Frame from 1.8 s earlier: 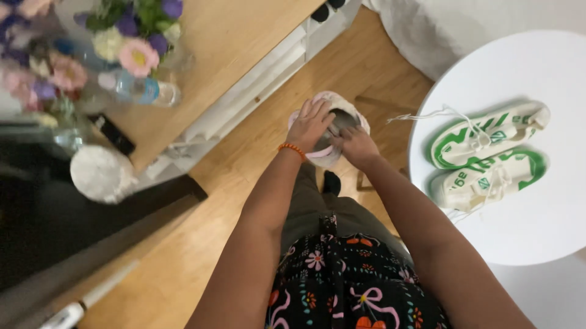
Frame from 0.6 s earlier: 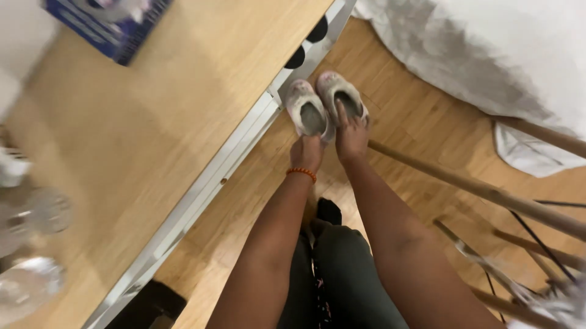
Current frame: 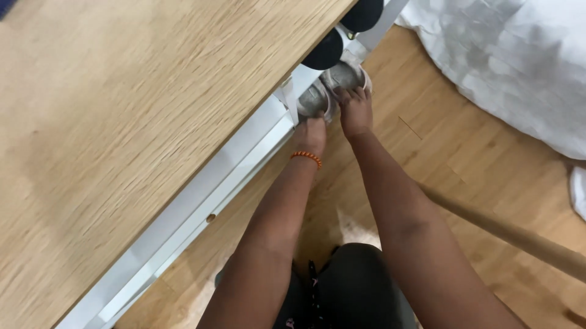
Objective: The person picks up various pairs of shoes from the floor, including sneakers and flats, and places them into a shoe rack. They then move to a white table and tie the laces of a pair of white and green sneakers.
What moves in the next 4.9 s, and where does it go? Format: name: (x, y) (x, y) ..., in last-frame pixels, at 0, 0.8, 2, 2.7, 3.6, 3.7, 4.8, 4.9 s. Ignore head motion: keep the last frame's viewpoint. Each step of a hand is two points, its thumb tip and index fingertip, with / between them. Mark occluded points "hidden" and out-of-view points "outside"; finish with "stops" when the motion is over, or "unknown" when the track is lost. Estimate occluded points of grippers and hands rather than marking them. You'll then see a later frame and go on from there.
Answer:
pale pink shoe: (314, 101) (341, 94) stops
pale pink shoe: (347, 78) (370, 67) stops
left hand: (321, 119)/(320, 119) (346, 138)/(334, 114) unknown
right hand: (341, 101)/(336, 90) (355, 132)/(351, 109) unknown

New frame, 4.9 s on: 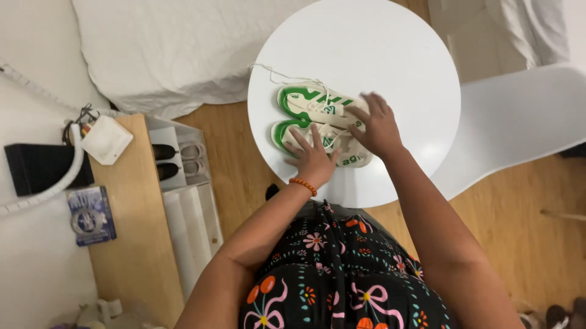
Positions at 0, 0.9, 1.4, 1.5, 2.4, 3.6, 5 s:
white and green sneaker: (325, 146) (314, 112) (313, 121) (312, 120) (314, 119) (299, 124) (284, 136)
white and green sneaker: (325, 104) (356, 116) stops
left hand: (337, 148)/(310, 119) (309, 127)/(313, 107) (314, 156)/(317, 130) (314, 156)/(317, 127) (306, 143)/(301, 125) (291, 132)/(286, 135) (290, 145)/(282, 132)
right hand: (350, 127)/(346, 115) (346, 154)/(362, 133) (331, 150)/(332, 129) (333, 148)/(333, 132) (322, 123)/(324, 116) (330, 116)/(325, 103) (320, 125)/(320, 118)

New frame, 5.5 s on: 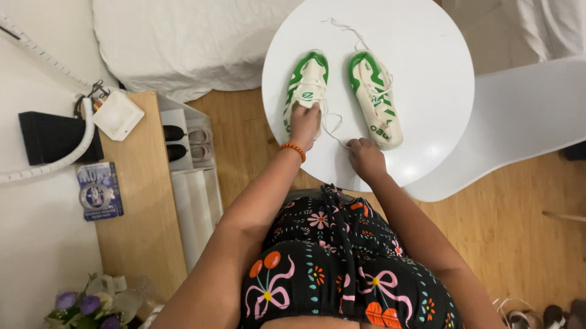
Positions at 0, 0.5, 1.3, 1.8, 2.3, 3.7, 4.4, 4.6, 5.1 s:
white and green sneaker: (307, 93) (313, 96) (315, 103) (317, 99) (316, 102) (315, 100) (308, 99) (307, 98) (311, 92)
left hand: (315, 102)/(318, 101) (314, 111)/(316, 98) (304, 130)/(301, 98) (318, 123)/(318, 116) (306, 112)/(305, 111) (309, 98)/(313, 94) (296, 80)/(308, 80) (279, 61)/(294, 71) (306, 113)/(307, 118)
right hand: (350, 154)/(349, 144) (397, 94)/(388, 92) (339, 109)/(329, 91) (337, 122)/(338, 134) (405, 108)/(406, 103) (388, 83)/(392, 71) (320, 112)/(319, 107) (315, 124)/(313, 118) (310, 110)/(309, 101)

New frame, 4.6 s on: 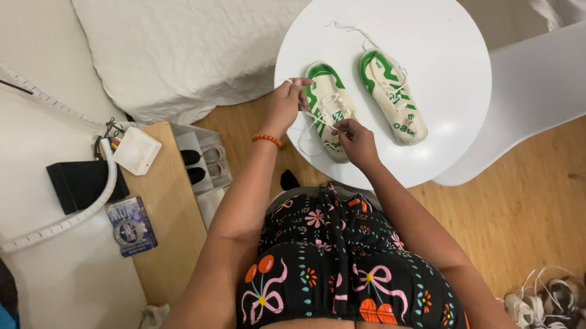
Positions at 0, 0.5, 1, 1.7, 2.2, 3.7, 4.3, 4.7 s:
left hand: (298, 79)/(313, 85) (328, 123)/(329, 127) (337, 120)/(336, 123) (342, 108)/(338, 97) (336, 110)/(334, 101) (337, 108)/(338, 99) stops
right hand: (339, 133)/(336, 127) (335, 121)/(332, 113) (343, 117)/(340, 116) (355, 94)/(351, 97) (349, 110)/(350, 94) (347, 105)/(352, 88) stops

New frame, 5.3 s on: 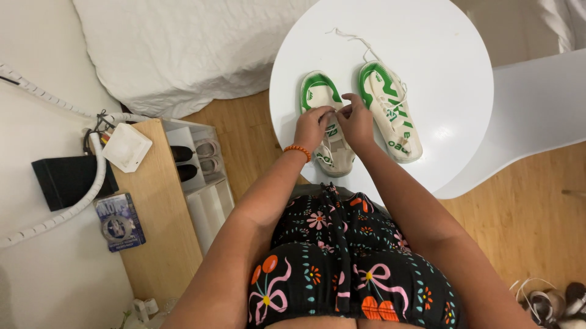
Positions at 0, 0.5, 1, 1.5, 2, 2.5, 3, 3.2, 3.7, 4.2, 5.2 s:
white and green sneaker: (327, 122) (326, 122) (328, 127) (329, 126) (328, 126) (329, 126) (333, 127) (332, 127) (337, 128) (340, 133) (336, 121)
left hand: (329, 113)/(332, 109) (334, 108)/(333, 110) (351, 97)/(347, 94) (334, 151)/(326, 109) (332, 143)/(320, 114) (307, 126)/(306, 127) (327, 141)/(308, 134) (333, 149)/(309, 138) (322, 144)/(317, 140) (315, 121)/(316, 110) (298, 134)/(297, 127)
right hand: (338, 115)/(343, 97) (334, 117)/(340, 100) (345, 111)/(343, 103) (436, 98)/(421, 98) (393, 146)/(424, 129) (363, 121)/(362, 121) (369, 148)/(360, 127) (374, 160)/(353, 149) (370, 162)/(352, 154) (326, 147)/(321, 147) (349, 126)/(340, 131)

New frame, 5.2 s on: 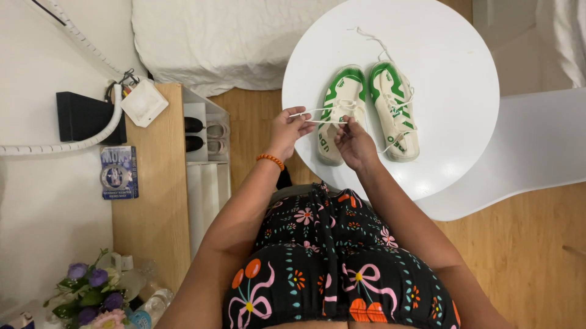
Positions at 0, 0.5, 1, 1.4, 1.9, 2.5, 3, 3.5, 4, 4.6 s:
left hand: (303, 117)/(304, 112) (306, 139)/(310, 133) (332, 131)/(330, 117) (327, 128)/(329, 115) (332, 123)/(337, 111) (335, 127)/(351, 118) (335, 127)/(354, 116) (341, 123)/(351, 117) (353, 115)/(349, 116) (351, 118)/(347, 119)
right hand: (352, 119)/(343, 122) (364, 129)/(356, 125) (343, 126)/(343, 120) (340, 133)/(342, 134) (355, 127)/(356, 130) (355, 127)/(358, 131) (356, 125)/(358, 129) (355, 124)/(358, 126) (353, 123)/(357, 123) (353, 127)/(359, 116)

